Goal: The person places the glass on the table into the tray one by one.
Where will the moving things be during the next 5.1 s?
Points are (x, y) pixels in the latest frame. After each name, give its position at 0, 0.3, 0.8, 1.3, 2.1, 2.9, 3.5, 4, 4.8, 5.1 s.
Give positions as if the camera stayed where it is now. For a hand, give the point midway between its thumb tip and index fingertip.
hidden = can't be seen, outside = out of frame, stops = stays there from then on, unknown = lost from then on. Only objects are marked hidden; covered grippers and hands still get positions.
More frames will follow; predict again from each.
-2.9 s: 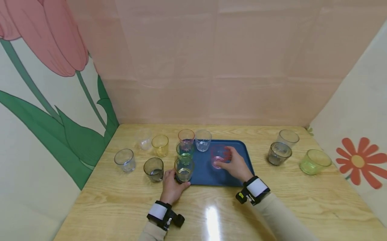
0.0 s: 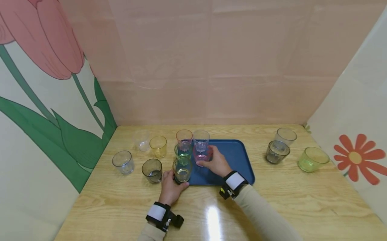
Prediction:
dark gray glass: (277, 153) (277, 153) (277, 153) (277, 153) (275, 152) (275, 152) (263, 147) (244, 157) (219, 169) (215, 170)
right hand: (214, 153) (226, 144) (262, 130) (289, 129) (288, 145) (286, 148) (273, 142) (252, 154) (227, 167) (223, 168)

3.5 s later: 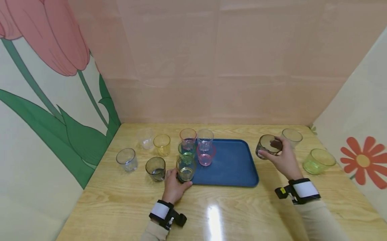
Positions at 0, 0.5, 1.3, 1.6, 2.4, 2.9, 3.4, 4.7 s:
dark gray glass: (268, 147) (249, 157) (223, 169) (219, 170) (211, 169) (207, 170) stops
right hand: (279, 143) (257, 155) (231, 167) (227, 168) (218, 167) (216, 169) (216, 169) (267, 179)

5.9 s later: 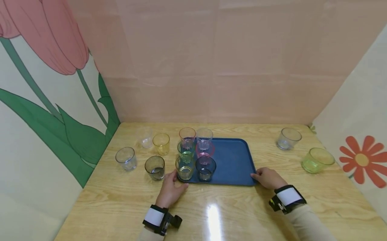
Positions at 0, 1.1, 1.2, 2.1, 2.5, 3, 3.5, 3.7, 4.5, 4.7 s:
smoky olive glass: (155, 168) (155, 168) (155, 168) (155, 167) (154, 167) (158, 164) (173, 165) (184, 167) (214, 176) (214, 176)
left hand: (193, 178) (165, 155) (164, 156) (167, 164) (168, 165) (171, 163) (187, 165) (197, 166) (215, 168) (212, 168)
right hand: (265, 177) (265, 178) (265, 178) (265, 178) (265, 178) (265, 178) (265, 158) (256, 151) (226, 162) (225, 169)

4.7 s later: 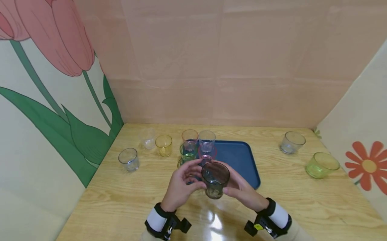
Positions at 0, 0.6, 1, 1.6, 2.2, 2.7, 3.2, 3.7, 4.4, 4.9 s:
smoky olive glass: (215, 179) (227, 175) (237, 163) (234, 143) (225, 141) stops
left hand: (214, 171) (187, 161) (186, 171) (190, 175) stops
right hand: (226, 172) (238, 169) (249, 160) (245, 140) (237, 139) (236, 138) (236, 138) (249, 142) (268, 184) (267, 185)

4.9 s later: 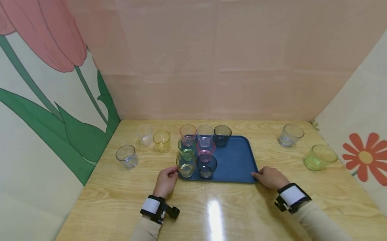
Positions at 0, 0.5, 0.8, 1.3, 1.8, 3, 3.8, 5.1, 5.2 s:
clear bluish glass: (127, 156) (127, 156) (127, 156) (127, 156) (127, 156) (128, 156) (139, 151) (168, 163) (173, 165)
left hand: (187, 170) (175, 154) (141, 136) (114, 136) (125, 147) (139, 150) (152, 146) (184, 160) (188, 162)
right hand: (266, 179) (266, 180) (266, 180) (267, 180) (266, 180) (267, 180) (267, 181) (268, 166) (266, 160)

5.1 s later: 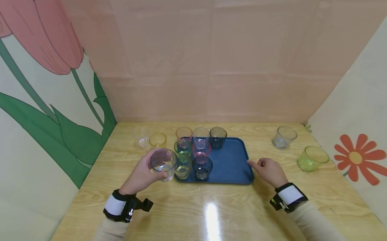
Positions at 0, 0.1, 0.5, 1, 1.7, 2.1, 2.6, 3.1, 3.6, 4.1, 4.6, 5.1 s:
clear bluish glass: (164, 164) (169, 166) (191, 172) (209, 179) (217, 173) (234, 161) (233, 158) (226, 156) (222, 155) stops
left hand: (179, 161) (184, 163) (203, 170) (215, 173) (189, 157) (176, 164) (185, 175) stops
right hand: (263, 166) (261, 160) (238, 156) (224, 161) (229, 168) (246, 159) (244, 157) (238, 156) (234, 152) (232, 151) (232, 151) (243, 153)

